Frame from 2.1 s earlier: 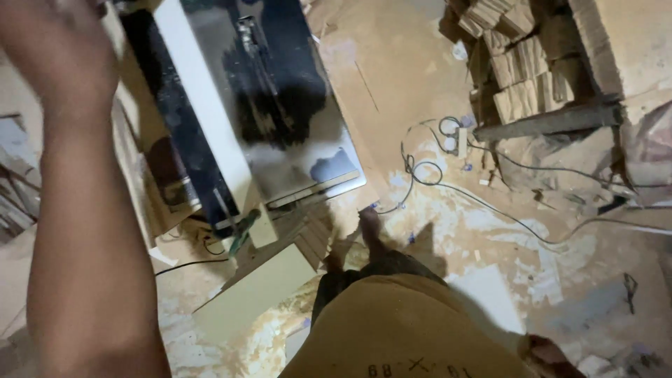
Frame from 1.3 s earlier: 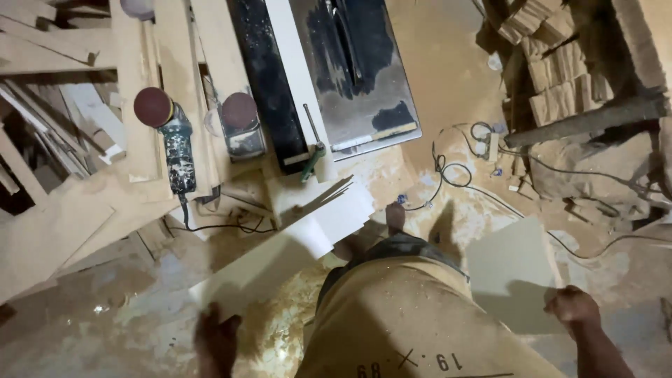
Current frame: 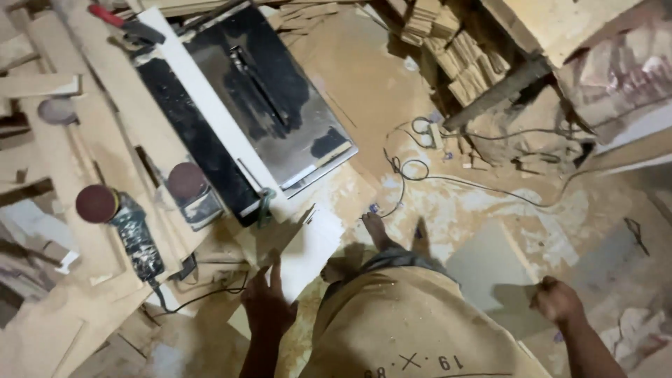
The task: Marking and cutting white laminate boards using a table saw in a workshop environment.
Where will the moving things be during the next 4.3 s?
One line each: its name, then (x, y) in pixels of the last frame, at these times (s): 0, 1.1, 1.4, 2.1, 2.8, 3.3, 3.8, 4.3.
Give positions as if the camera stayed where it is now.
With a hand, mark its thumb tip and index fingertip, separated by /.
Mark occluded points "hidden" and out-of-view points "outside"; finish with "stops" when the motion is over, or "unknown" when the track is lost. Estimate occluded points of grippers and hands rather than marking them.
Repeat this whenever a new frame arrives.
white laminate board: (496, 279) (362, 177) (349, 164) (337, 144) (321, 121) (312, 103) (301, 90) (292, 79)
left hand: (299, 304)/(275, 255) (352, 261)/(320, 240) (360, 235)/(312, 225) (331, 212)/(306, 200) (312, 187)/(292, 181) (297, 178)/(283, 164) (281, 158)/(268, 147) (272, 142)/(256, 133)
right hand: (531, 306)/(538, 297) (423, 167)/(418, 148) (410, 157)/(406, 133) (391, 140)/(390, 112) (374, 120)/(377, 89) (361, 103)/(365, 73) (351, 89)/(356, 62) (341, 75)/(347, 51)

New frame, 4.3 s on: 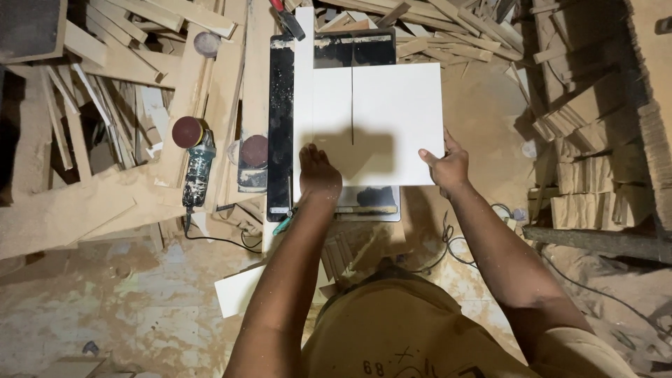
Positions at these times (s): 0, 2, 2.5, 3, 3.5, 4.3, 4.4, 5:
white laminate board: (378, 125) hidden hidden (470, 324) (444, 272) (360, 235) (361, 234) (358, 216)
white laminate strip: hidden outside (323, 5) (181, 279) (234, 300) (244, 300) stops
left hand: (329, 167)/(322, 150) (328, 57)/(328, 24) (284, 25)/(275, 9) (138, 302)/(133, 291) (206, 303)/(211, 308) (262, 316)/(252, 267) (270, 316)/(255, 268) (334, 284)/(330, 246)

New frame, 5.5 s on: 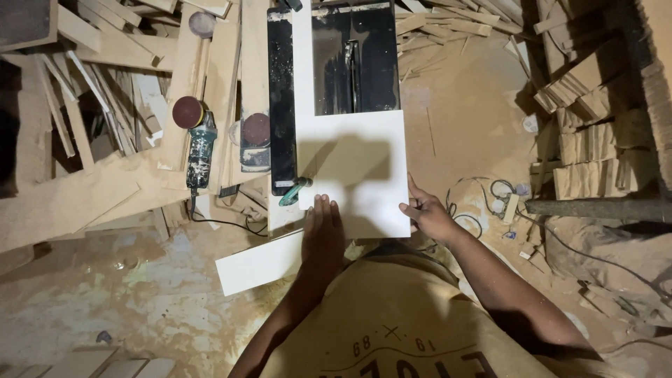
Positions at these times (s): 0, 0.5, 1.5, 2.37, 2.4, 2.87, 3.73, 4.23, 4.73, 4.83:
white laminate board: (362, 175) (361, 163) (360, 130) (359, 97) (359, 96) (359, 79) (381, 59) (468, 228) (464, 264) (463, 271)
white laminate strip: hidden hidden hidden hidden hidden hidden (333, 47) outside outside outside
left hand: (339, 227)/(333, 204) (339, 213)/(332, 190) (336, 191)/(329, 158) (329, 149)/(328, 125) (329, 148)/(328, 123) (334, 129)/(328, 107) (331, 86)/(327, 68) (327, 37)/(325, 12) outside outside
right hand: (403, 204)/(410, 177) (399, 191)/(407, 164) (393, 151)/(403, 137) (393, 118)/(401, 104) (393, 117)/(401, 103) (393, 101)/(401, 85) (399, 81)/(405, 83) (476, 255)/(477, 254) (485, 326)/(490, 331) (482, 323)/(488, 330)

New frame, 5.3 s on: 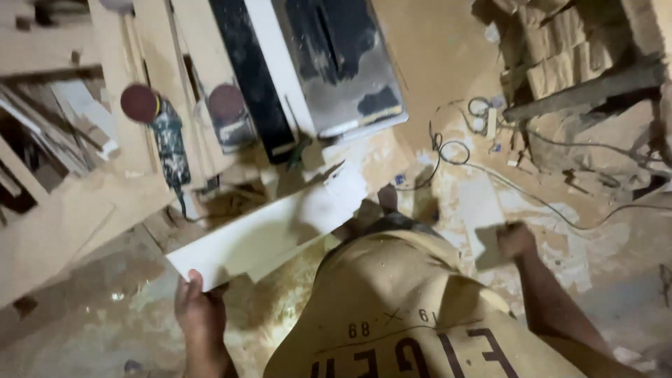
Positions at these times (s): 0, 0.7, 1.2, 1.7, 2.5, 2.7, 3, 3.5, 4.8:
white laminate board: (483, 220) (404, 156) (348, 140) (344, 122) (336, 98) (333, 90) (329, 76) (323, 56) (308, 11)
white laminate strip: (257, 237) (296, 225) (276, 242) stops
left hand: (195, 269)/(201, 265) (256, 257)/(226, 258) (335, 229)/(311, 206) (363, 190)/(348, 151) (351, 163)/(334, 131) (346, 155)/(331, 123) (343, 138)/(327, 108) (331, 106)/(320, 84) (324, 72)/(311, 49)
right hand: (498, 225)/(503, 238) (429, 183)/(438, 156) (376, 162)/(376, 134) (377, 136)/(372, 137) (378, 119)/(361, 91) (373, 115)/(357, 85) (372, 113)/(356, 78) (369, 118)/(358, 82) (367, 81)/(370, 80)

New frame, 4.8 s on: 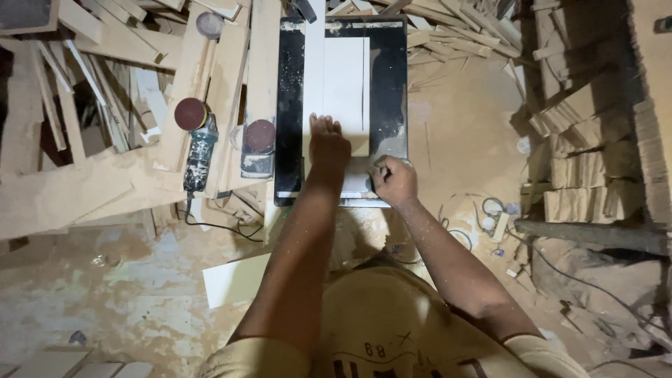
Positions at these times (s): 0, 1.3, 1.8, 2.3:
white laminate board: (345, 97) (344, 25) (349, 7) outside
left hand: (343, 147)/(338, 124) (332, 75)/(338, 52) (341, 44)/(342, 23) (316, 9)/outside

